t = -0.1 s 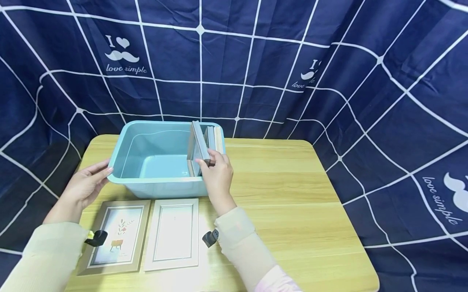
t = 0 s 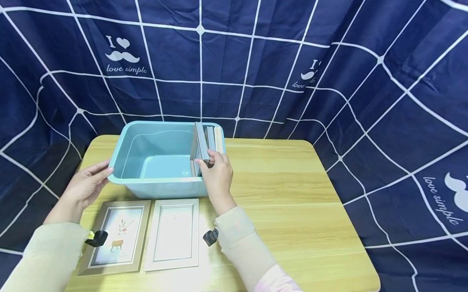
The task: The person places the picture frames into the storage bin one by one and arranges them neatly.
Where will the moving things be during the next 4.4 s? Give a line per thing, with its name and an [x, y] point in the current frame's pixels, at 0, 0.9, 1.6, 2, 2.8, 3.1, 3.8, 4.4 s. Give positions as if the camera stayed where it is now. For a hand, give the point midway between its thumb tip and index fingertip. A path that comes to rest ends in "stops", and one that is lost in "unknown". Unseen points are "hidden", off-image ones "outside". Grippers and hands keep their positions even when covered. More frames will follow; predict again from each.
right hand: [207, 156] [207, 161] [207, 161] [213, 154] [237, 151] [237, 158] [232, 164] [232, 164]

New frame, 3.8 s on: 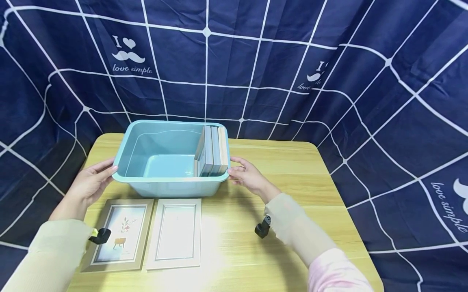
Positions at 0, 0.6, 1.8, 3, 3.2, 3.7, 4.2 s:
left hand: [121, 163] [119, 163] [130, 195] [144, 203] [143, 204] [144, 204] [138, 201]

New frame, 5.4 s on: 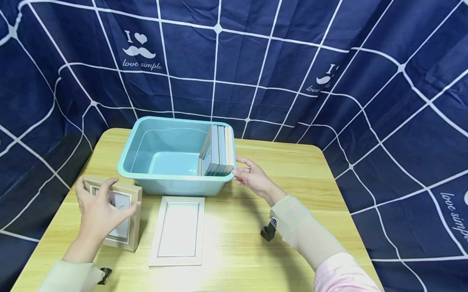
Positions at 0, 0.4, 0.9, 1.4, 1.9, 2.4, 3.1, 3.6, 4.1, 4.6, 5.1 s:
tan wooden picture frame with deer print: [112, 213] [107, 207] [100, 194] [80, 173] [67, 142] [99, 115] [157, 118] [177, 134] [190, 144] [196, 148] [200, 151]
left hand: [131, 195] [122, 196] [110, 187] [84, 175] [71, 145] [108, 123] [166, 122] [188, 136] [200, 151] [205, 156] [208, 160]

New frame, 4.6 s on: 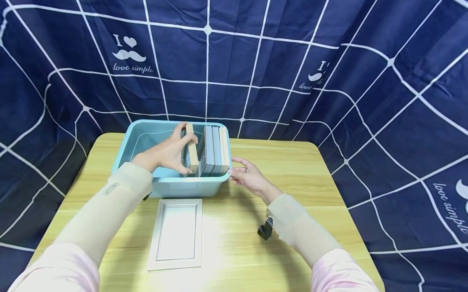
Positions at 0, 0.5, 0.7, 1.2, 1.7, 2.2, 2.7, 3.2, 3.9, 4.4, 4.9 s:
tan wooden picture frame with deer print: [191, 150] [195, 153] [197, 152] stops
left hand: [201, 158] [204, 161] [205, 161] [208, 158] [212, 152] [212, 152] [207, 150] [191, 154] [187, 186] [189, 209] [193, 211]

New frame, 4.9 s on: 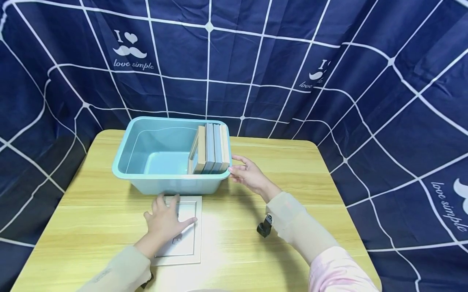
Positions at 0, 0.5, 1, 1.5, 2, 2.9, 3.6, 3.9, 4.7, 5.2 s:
white picture frame: [176, 230] [176, 230] [178, 229] [178, 229] [175, 231] [172, 226] [168, 216] [165, 216] [163, 216] [160, 208]
left hand: [192, 207] [195, 205] [195, 204] [195, 204] [194, 205] [192, 200] [185, 198] [184, 199] [185, 199] [180, 201]

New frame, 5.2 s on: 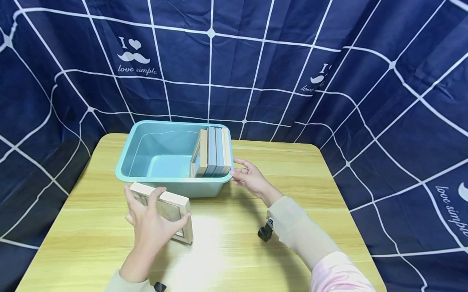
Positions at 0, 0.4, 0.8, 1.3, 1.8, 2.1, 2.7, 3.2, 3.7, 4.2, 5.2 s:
white picture frame: [162, 212] [155, 200] [149, 189] [140, 166] [138, 137] [143, 126] [156, 134] [170, 144] [182, 149] [188, 152] [194, 153]
left hand: [182, 205] [174, 199] [170, 193] [161, 175] [157, 146] [160, 134] [168, 139] [179, 150] [190, 157] [196, 161] [205, 155]

